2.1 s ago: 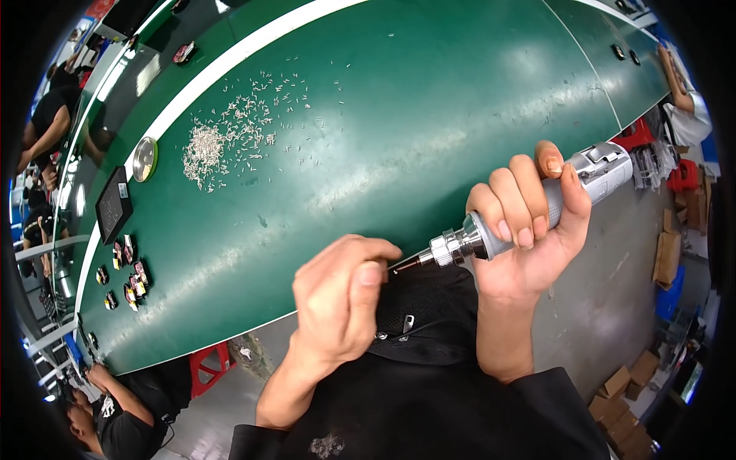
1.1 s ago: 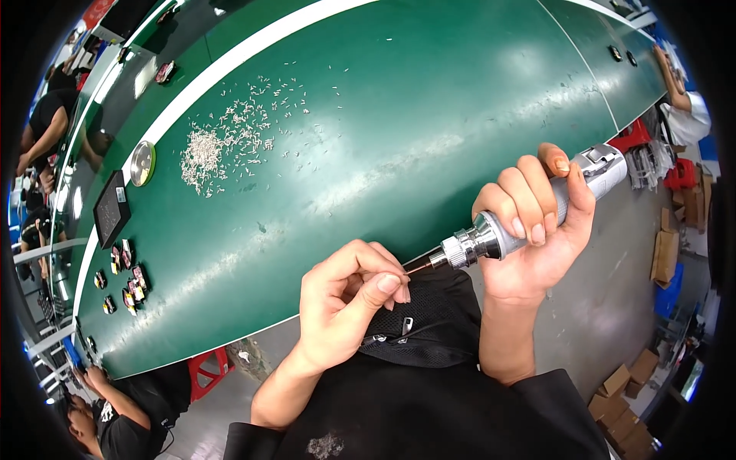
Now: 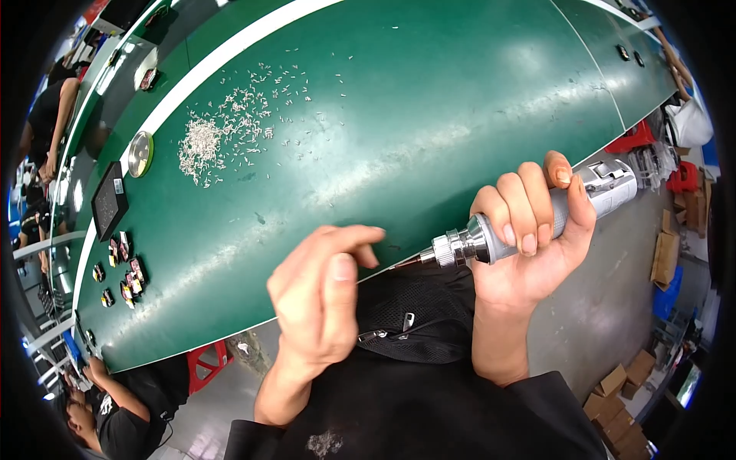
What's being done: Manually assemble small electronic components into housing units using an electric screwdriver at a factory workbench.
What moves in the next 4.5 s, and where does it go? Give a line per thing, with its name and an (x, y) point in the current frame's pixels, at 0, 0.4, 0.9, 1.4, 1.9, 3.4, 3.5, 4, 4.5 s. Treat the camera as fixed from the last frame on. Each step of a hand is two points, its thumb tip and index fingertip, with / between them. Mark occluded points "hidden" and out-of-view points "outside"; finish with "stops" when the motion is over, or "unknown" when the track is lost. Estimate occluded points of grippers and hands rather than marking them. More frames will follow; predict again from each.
silver electric screwdriver: (538, 219) (522, 195) (527, 191) (542, 186) (541, 237) (592, 168) (589, 164) (569, 155) (578, 156)
small black electronic housing unit: (148, 79) (134, 87) (143, 93) (169, 73) (469, 198) (464, 199) (464, 199) (462, 195) (461, 203)
tiny silver screw: (391, 268) (405, 253) (400, 257) (414, 261) (420, 317) (477, 191) (474, 189) (467, 178) hidden
left hand: (345, 248)/(367, 235) (140, 97)/(137, 96) (159, 90)/(145, 91) (170, 87)/(173, 55) (419, 220)/(452, 182) (425, 232)/(440, 199) (424, 232)/(441, 201) (425, 234)/(439, 201) (426, 237)/(440, 208)
right hand: (581, 182)/(566, 187) (546, 164)/(537, 170) (534, 171)/(523, 176) (527, 172)/(520, 178) (533, 228)/(521, 237) (634, 152)/(610, 150) (627, 143)/(603, 141) (611, 133)/(584, 132) (566, 151)/(554, 155)

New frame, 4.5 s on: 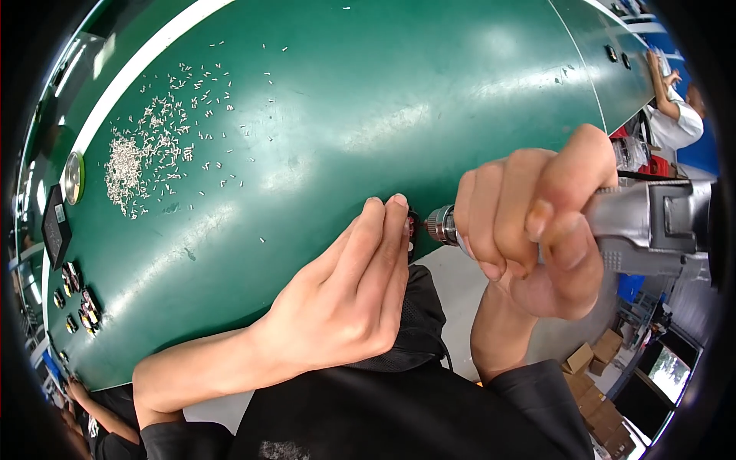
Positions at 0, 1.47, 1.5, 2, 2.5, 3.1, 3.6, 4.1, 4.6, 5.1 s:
silver electric screwdriver: (587, 224) (501, 193) (501, 194) (510, 206) (528, 322) (522, 320) (524, 310) (520, 266) (498, 217) (510, 211)
small black electronic housing unit: (411, 235) (83, 279) stops
small black electronic housing unit: hidden hidden hidden hidden hidden hidden hidden hidden (112, 42) (159, 30)
tiny silver screw: hidden hidden hidden (273, 250) (337, 344) (338, 346) (351, 335) (348, 316) (354, 281) (349, 302)
left hand: (370, 262)/(386, 231) (257, 246)/(257, 228) (256, 246)/(256, 229) (261, 257)/(264, 257) (308, 339)/(321, 327) (323, 349)/(349, 334) (342, 339)/(353, 327) (257, 331)/(253, 272) (125, 53)/(103, 42) (164, 48)/outside
right hand: (575, 222)/(548, 207) (524, 169)/(508, 179) unknown

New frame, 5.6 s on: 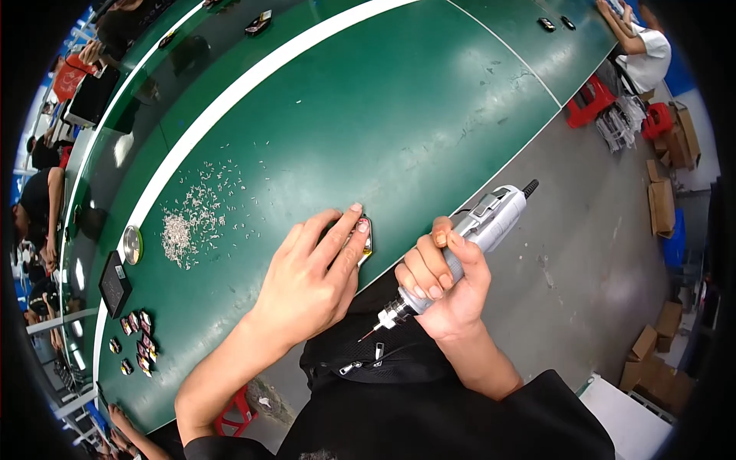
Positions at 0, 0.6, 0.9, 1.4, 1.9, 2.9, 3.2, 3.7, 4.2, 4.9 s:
silver electric screwdriver: (458, 253) (430, 259) (429, 253) (500, 205) (445, 172) (455, 182) (488, 201) (445, 205) (451, 209) (445, 213)
small black electronic housing unit: (363, 239) (368, 238) (366, 239) (357, 245) (355, 244) (353, 259) (142, 317) (118, 339) hidden hidden
bunch of small electronic housing units: (139, 346) (139, 346) (139, 346) (139, 346) (139, 346) (139, 346) (139, 346) (135, 352) (117, 357) (120, 376)
tiny silver screw: (360, 340) (339, 346) (344, 346) (387, 267) hidden hidden hidden hidden hidden hidden
left hand: (343, 261)/(365, 226) (351, 259)/(359, 230) (353, 268)/(361, 238) (354, 276)/(358, 243) (354, 276)/(361, 246) (358, 281)/(359, 248) (187, 318)/(174, 292) (153, 331)/(137, 322) (126, 350)/(117, 346) (150, 270)/(141, 254)
right hand: (456, 232)/(445, 244) (397, 262)/(394, 268) (397, 264)/(394, 273) (512, 197)/(485, 197) (480, 127)/(438, 149) (426, 227)/(431, 210) (503, 194)/(501, 196) (447, 201)/(451, 203) (454, 205)/(454, 210) (460, 200)/(451, 212)

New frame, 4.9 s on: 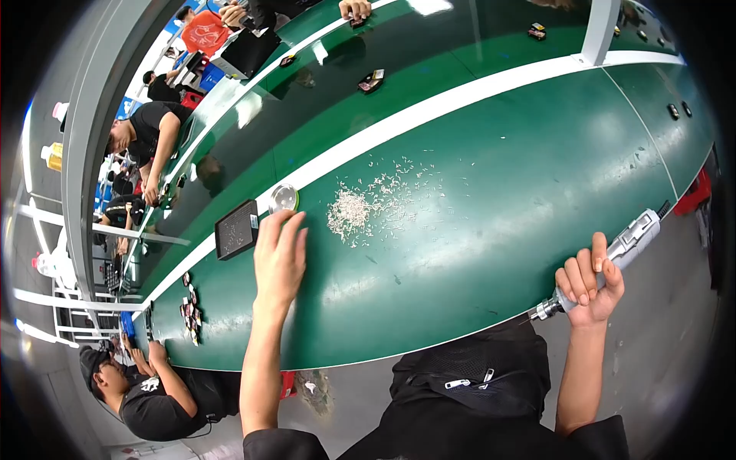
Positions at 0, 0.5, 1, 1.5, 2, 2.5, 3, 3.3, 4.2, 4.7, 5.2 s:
silver electric screwdriver: (598, 267) (602, 264) (607, 267) (593, 323) (583, 320) (583, 325) (590, 306) (593, 282) (585, 256) (592, 278) (568, 305)
small black electronic housing unit: (370, 80) (370, 80) (370, 80) (370, 80) (370, 80) (370, 80) (370, 80) (370, 80) (305, 121) (502, 233) (529, 273)
tiny silver screw: hidden hidden (359, 244) (480, 349) (478, 351) (485, 348) (504, 336) (498, 319) (492, 312) (504, 335) hidden
left hand: (297, 231)/(295, 213) (313, 209)/(316, 200) (356, 252)/(355, 251) (463, 342)/(475, 353) (468, 344)/(482, 357) (482, 343)/(484, 349) (500, 338)/(495, 332) (387, 263)/(398, 248) (305, 130)/(298, 117) (463, 248)/(490, 215) (504, 289)/(525, 267)
right hand: (611, 259)/(601, 267) (615, 259)/(603, 267) (616, 262)/(603, 267) (651, 304)/(631, 310) (642, 295)/(625, 300) (639, 303)/(623, 303) (639, 274)/(626, 285) (631, 250)/(620, 262) (589, 244)/(581, 254) (590, 273)/(581, 285) (556, 308)/(546, 319)

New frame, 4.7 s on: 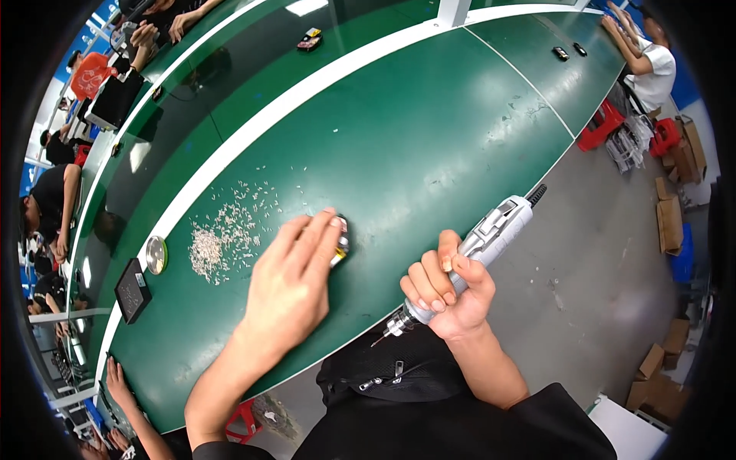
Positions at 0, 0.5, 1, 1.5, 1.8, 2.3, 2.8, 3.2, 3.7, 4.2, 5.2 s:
silver electric screwdriver: (466, 259) (444, 294) (451, 288) (449, 285) (504, 262) (462, 223) (458, 221) (453, 224) (471, 230) (460, 222) (469, 210)
small black electronic housing unit: (339, 239) (385, 272) (385, 270) (394, 275) (393, 282) (392, 280) (389, 281) (391, 280) (380, 290) (167, 361) (123, 380)
left hand: (313, 262)/(329, 221) (369, 292)/(383, 264) (369, 284)/(374, 261) (378, 305)/(383, 274) (374, 308)/(380, 277) (375, 308)/(382, 279) (371, 310)/(383, 276) (377, 309)/(385, 277) (378, 305)/(383, 274) (179, 369)/(157, 358) (186, 232)/(186, 224)
right hand: (462, 254)/(454, 269) (429, 301)/(422, 315) (421, 298)/(419, 309) (417, 301)/(417, 307) (523, 254)/(513, 257) (489, 194)/(458, 207) (472, 200)/(455, 213) (425, 240)/(430, 237) (407, 283)/(418, 265) (472, 218)/(464, 222) (467, 195)/(461, 202)

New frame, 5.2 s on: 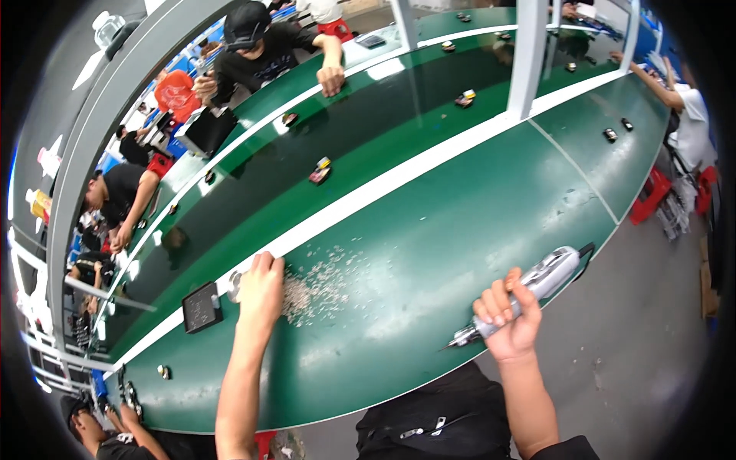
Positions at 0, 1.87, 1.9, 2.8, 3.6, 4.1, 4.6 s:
silver electric screwdriver: (520, 294) (516, 327) (516, 327) (514, 328) (506, 323) (499, 315) (503, 311)
small black electronic housing unit: (320, 171) (320, 171) (320, 171) (320, 171) (320, 171) (256, 213) (255, 214)
left hand: (274, 275)/(275, 268) (411, 376)/(419, 382) (411, 376)/(419, 382) (418, 377)/(423, 383) (343, 356)/(355, 346) (265, 228)/(249, 219) (260, 223)/(255, 208)
right hand: (519, 282)/(515, 287) (517, 314)/(508, 322) (517, 314)/(508, 322) (522, 319)/(512, 327) (523, 296)/(514, 305) (510, 299)/(503, 307) (506, 302)/(498, 308)

